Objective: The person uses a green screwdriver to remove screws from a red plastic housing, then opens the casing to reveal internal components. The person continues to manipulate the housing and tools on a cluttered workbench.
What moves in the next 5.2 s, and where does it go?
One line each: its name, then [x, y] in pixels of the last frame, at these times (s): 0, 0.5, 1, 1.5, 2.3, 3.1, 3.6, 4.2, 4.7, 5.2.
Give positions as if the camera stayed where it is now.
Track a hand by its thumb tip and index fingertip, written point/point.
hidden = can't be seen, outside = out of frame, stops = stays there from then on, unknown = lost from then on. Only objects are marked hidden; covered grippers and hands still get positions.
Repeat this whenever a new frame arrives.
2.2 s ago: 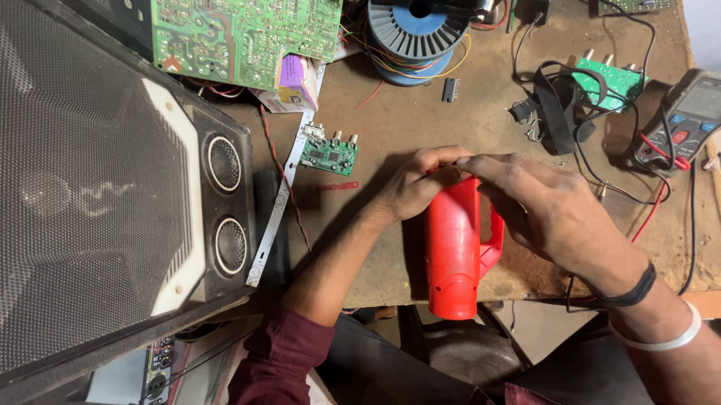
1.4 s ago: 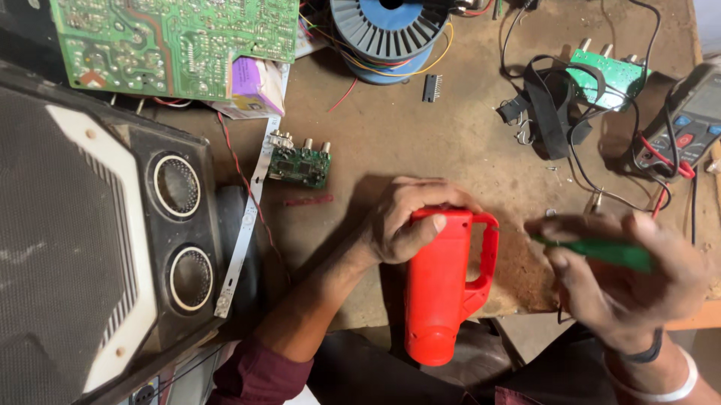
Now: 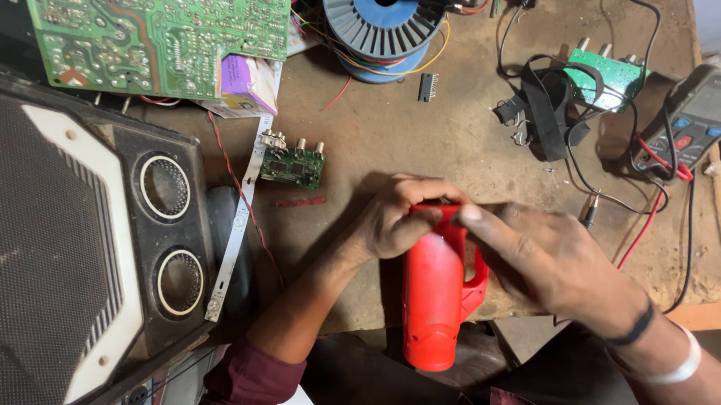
red plastic torch housing: [437, 283] [431, 290] [432, 287] [432, 289] [432, 281] [444, 282] [464, 286] [464, 282] [470, 278] [465, 287]
green screwdriver: hidden hidden [460, 236] [464, 232] [470, 217] [489, 219] [501, 236] [512, 240] [509, 230] [508, 225]
left hand: [449, 219]/[461, 204] [437, 223]/[452, 213] [436, 220]/[455, 199] [428, 220]/[454, 208] [432, 207]/[459, 194] [449, 199]/[476, 194] [462, 216]/[488, 204] [463, 212]/[485, 198] [470, 210]/[492, 193] [465, 217]/[490, 207]
right hand: [481, 256]/[470, 203] [475, 264]/[460, 213] [463, 242]/[449, 209] [462, 234]/[448, 188] [461, 229]/[449, 167] [488, 237]/[484, 182] [496, 252]/[488, 191] [482, 242]/[501, 194] [485, 237]/[487, 198] [492, 237]/[490, 189]

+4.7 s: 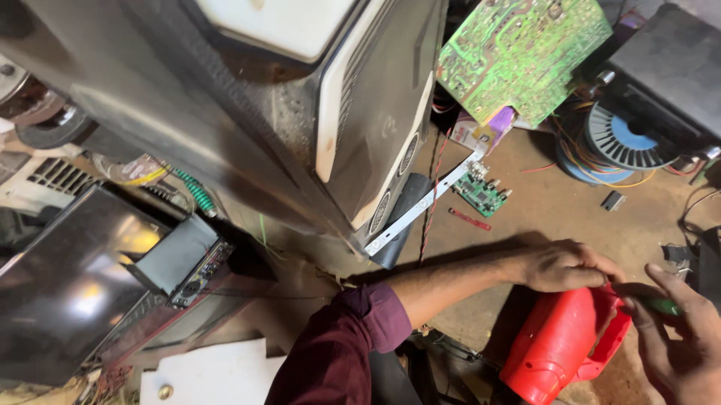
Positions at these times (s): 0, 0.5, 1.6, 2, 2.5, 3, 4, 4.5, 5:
red plastic torch housing: [560, 340] [559, 342] [553, 333] [554, 320] [555, 319] [557, 320] [558, 322] [553, 319] [550, 315]
green screwdriver: [659, 304] [662, 298] [646, 295] [663, 284] [662, 284] [646, 274] hidden hidden hidden
left hand: [598, 284]/[620, 282] [598, 284]/[619, 290] [594, 276]/[621, 277] [593, 267]/[618, 271] [598, 262]/[621, 269] [597, 260]/[618, 266] [605, 262]/[608, 268] [596, 257]/[615, 267] [594, 256]/[605, 264]
right hand: [625, 301]/[655, 269] [634, 303]/[665, 263] [628, 305]/[667, 262] [640, 294]/[677, 250] [639, 285]/[687, 248] [627, 288]/[667, 243] [654, 294]/[696, 239] [640, 284]/[688, 231] [648, 291]/[689, 238]

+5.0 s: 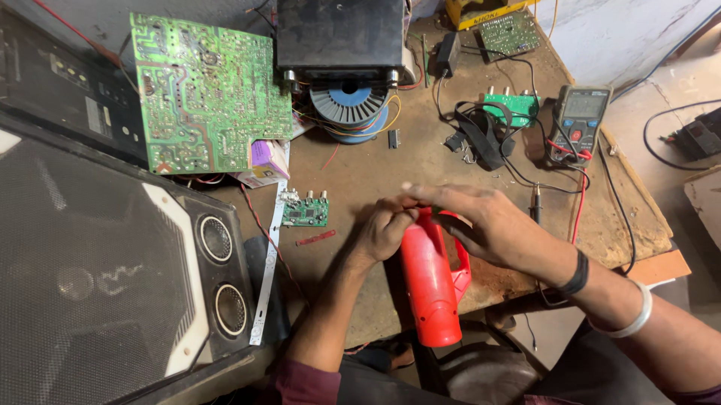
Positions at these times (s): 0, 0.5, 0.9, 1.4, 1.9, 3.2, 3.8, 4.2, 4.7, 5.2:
red plastic torch housing: [429, 277] [429, 277] [433, 277] [441, 268] [426, 266] [436, 288] [435, 277] [449, 277] [424, 272] [419, 275]
green screwdriver: hidden hidden [446, 206] [456, 196] hidden hidden hidden hidden hidden [519, 175]
left hand: [414, 211]/[428, 206] [415, 212]/[433, 202] [418, 213]/[432, 204] [436, 203]/[429, 193] [487, 176]/[470, 201] [445, 180]/[439, 184] [430, 167]/[420, 205] [417, 172]/[425, 168] [378, 171]/[372, 138] [435, 309]/[395, 281]
right hand: [441, 227]/[416, 184] [445, 227]/[416, 180] [438, 218]/[446, 184] [443, 210]/[447, 199] [442, 210]/[441, 197] [426, 229]/[423, 209] [435, 220]/[433, 185] [447, 206]/[451, 163] [436, 212]/[409, 174] [536, 161]/[534, 157]

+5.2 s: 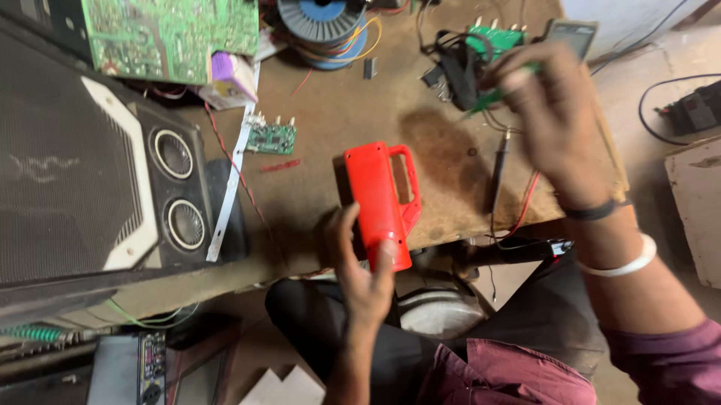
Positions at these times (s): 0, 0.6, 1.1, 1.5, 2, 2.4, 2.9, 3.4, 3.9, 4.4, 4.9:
red plastic torch housing: [379, 206] [389, 198] [389, 191] [392, 185] [391, 181] [395, 185] [392, 184] [394, 180] [391, 177] [392, 178] [400, 173]
green screwdriver: [491, 98] [489, 109] [489, 113] [481, 111] [474, 150] [466, 188] [453, 251] [446, 214] [439, 215] [434, 255] [486, 215]
left hand: [389, 241]/[354, 210] [415, 253]/[366, 231] [406, 243]/[359, 226] [407, 238]/[359, 220] [407, 233]/[361, 218] [411, 232]/[364, 216] [413, 234]/[364, 217] [408, 233]/[360, 214] [408, 234]/[360, 214] [411, 236]/[360, 213] [409, 231]/[367, 205]
right hand: [511, 82]/[511, 78] [475, 114]/[472, 107] [484, 123]/[471, 110] [475, 120]/[466, 111] [472, 111]/[475, 109] [436, 282]/[438, 276] [431, 270]/[421, 259] [419, 219]/[418, 214] [412, 220]/[414, 212] [416, 242]/[409, 224] [479, 230]/[485, 204]

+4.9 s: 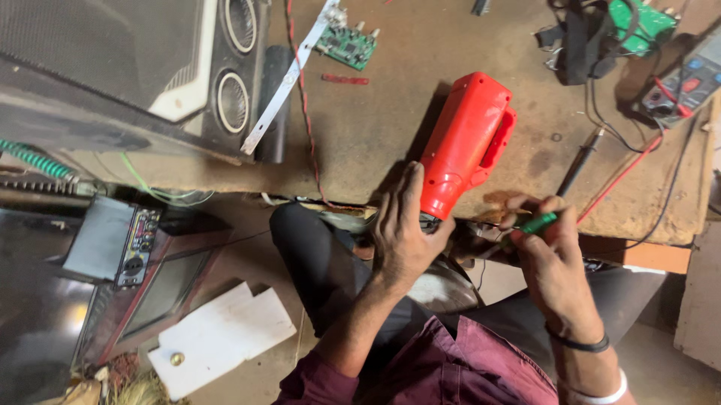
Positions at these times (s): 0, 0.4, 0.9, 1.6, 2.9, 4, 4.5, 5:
red plastic torch housing: [464, 143] [486, 114] [484, 117] [483, 111] [486, 115] [501, 121] [505, 124] [492, 98]
green screwdriver: [534, 224] [529, 168] [505, 182] [494, 179] [511, 180] hidden hidden [533, 179]
left hand: [444, 209]/[416, 163] [470, 166]/[440, 108] [469, 174]/[446, 120] [471, 169]/[449, 117] [473, 175]/[456, 121] [477, 164]/[477, 125] [485, 158]/[478, 120] [470, 158]/[450, 110]
right hand: [517, 236]/[538, 211] [510, 173]/[535, 136] [492, 189]/[505, 161] [489, 188]/[489, 138] [493, 186]/[523, 125] [503, 205]/[508, 136] [502, 216]/[503, 146] [516, 181]/[567, 132]

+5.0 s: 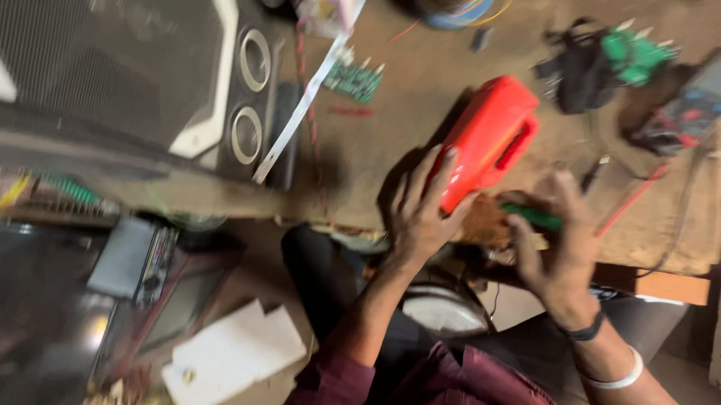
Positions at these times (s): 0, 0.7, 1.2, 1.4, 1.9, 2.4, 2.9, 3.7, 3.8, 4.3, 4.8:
red plastic torch housing: [488, 138] [476, 135] [472, 136] [468, 137] [472, 138] [483, 134] [501, 138] [508, 149] [506, 149] [506, 136] [505, 127]
green screwdriver: [530, 215] [490, 203] [484, 205] [488, 197] [489, 194] [481, 192] hidden hidden hidden hidden [535, 185]
left hand: [470, 192]/[449, 150] [462, 190]/[444, 147] [468, 192]/[442, 148] [467, 192]/[440, 150] [462, 193]/[443, 149] [461, 183]/[447, 144] [469, 176]/[468, 144] [486, 184]/[475, 156] [486, 182]/[473, 154] [478, 178]/[466, 140] [498, 182]/[471, 144]
right hand: [514, 215]/[559, 172] [484, 210]/[488, 161] [480, 212]/[470, 169] [469, 195]/[471, 158] [474, 196]/[480, 162] [487, 216]/[479, 160] [495, 214]/[488, 159] [490, 229]/[502, 168] [495, 232]/[510, 170] [502, 205]/[500, 176] [506, 188]/[504, 162]

